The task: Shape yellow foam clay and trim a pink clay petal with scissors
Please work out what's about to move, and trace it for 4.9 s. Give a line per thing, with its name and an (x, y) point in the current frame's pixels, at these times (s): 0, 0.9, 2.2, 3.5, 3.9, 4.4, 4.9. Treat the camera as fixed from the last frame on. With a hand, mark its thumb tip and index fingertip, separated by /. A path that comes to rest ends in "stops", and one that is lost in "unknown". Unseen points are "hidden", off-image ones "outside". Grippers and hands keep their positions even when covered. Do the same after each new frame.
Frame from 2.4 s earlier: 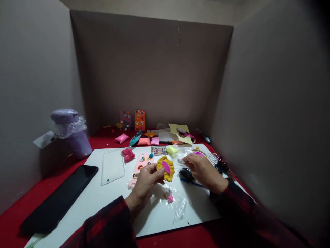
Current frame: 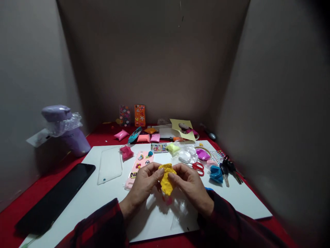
yellow foam clay: (167, 179) (166, 185) (165, 190) (167, 183) stops
right hand: (170, 173)/(170, 173) (170, 174)/(170, 178) (173, 173)/(172, 181) (173, 171)/(174, 176) (171, 175)/(169, 177) (172, 173)/(171, 178) (172, 173)/(174, 183)

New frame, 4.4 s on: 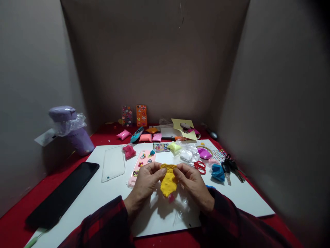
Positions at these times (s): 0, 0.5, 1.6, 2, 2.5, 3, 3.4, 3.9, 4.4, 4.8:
right hand: (174, 170)/(173, 175) (174, 170)/(176, 180) (178, 165)/(176, 174) (174, 169)/(178, 180) (175, 168)/(176, 177) (177, 167)/(179, 177) (178, 166)/(177, 181) (174, 170)/(177, 181) (173, 172)/(177, 180) (172, 173)/(174, 180)

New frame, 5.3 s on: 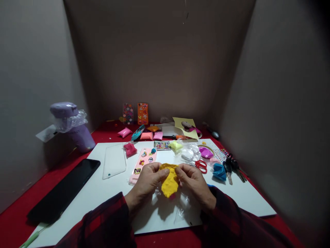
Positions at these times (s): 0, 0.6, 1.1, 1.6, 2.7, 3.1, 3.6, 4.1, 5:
yellow foam clay: (170, 180) (169, 179) (171, 181) (172, 179) (169, 183) (169, 179) (159, 163) (161, 164) (163, 161)
pink clay petal: hidden hidden hidden hidden hidden hidden (173, 171) (172, 172) (167, 162)
left hand: (172, 170)/(168, 173) (174, 171)/(169, 173) (171, 167)/(166, 174) (170, 165)/(168, 174) (170, 165)/(167, 173) (172, 171)/(167, 165) (159, 156)/(156, 154) (163, 157)/(159, 154) (168, 160)/(168, 168)
right hand: (175, 169)/(176, 177) (175, 169)/(175, 175) (173, 170)/(174, 176) (175, 168)/(174, 174) (174, 169)/(174, 178) (177, 166)/(178, 177) (179, 168)/(176, 170) (175, 170)/(175, 171) (193, 128)/(193, 132)

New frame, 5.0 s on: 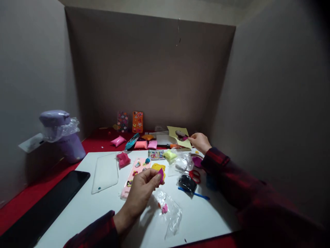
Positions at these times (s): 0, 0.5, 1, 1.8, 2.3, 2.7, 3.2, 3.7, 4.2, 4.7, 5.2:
pink clay petal: (161, 175) (158, 173) (157, 174) (162, 168) (145, 170) (153, 139) (168, 182) (172, 192) (172, 192) (169, 188) (171, 190)
pale yellow paper with cutout: (179, 136) (176, 133) (181, 130) (171, 156) (154, 228) (174, 160) stops
pale yellow paper piece: hidden hidden hidden (183, 159) (193, 143) (199, 134) (179, 194) (172, 204) (172, 206) (171, 202) (170, 203)
left hand: (163, 173)/(163, 181) (160, 170)/(160, 180) (159, 171)/(159, 180) (167, 165)/(167, 171) (151, 165)/(147, 169) (161, 137)/(156, 140) (170, 178)/(168, 182) (173, 187)/(168, 191) (175, 188)/(167, 191) (172, 183)/(167, 191) (171, 184)/(168, 191)
right hand: (186, 138)/(187, 142) (178, 147)/(179, 142) (189, 131)/(186, 132) (169, 149)/(168, 158) (185, 147)/(184, 153) (195, 133)/(193, 137) (178, 170)/(179, 179) (174, 178)/(177, 187) (175, 178)/(177, 189) (172, 181)/(173, 187) (172, 183)/(172, 186)

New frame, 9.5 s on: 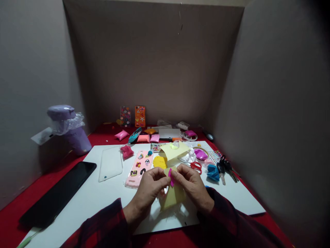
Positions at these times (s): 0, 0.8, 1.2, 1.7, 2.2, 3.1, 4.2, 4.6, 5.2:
pink clay petal: (171, 178) (172, 176) (171, 177) (171, 179) (169, 177) (164, 175) stops
pale yellow paper piece: (173, 193) (173, 193) (172, 193) (172, 195) (170, 194) (166, 190) (165, 189) (163, 189) (165, 192)
red-handled scissors: (195, 166) (195, 166) (195, 166) (195, 166) (193, 169) (189, 176) (182, 187) stops
left hand: (172, 176)/(168, 181) (171, 173)/(169, 181) (174, 175)/(167, 183) (173, 172)/(167, 181) (170, 172)/(166, 181) (164, 170)/(160, 177) stops
right hand: (172, 170)/(176, 180) (173, 170)/(178, 179) (174, 169)/(177, 179) (172, 171)/(177, 180) (185, 162)/(184, 166) (189, 183)/(188, 173) (182, 194)/(180, 187) (179, 193)/(179, 186) (179, 196)/(178, 186)

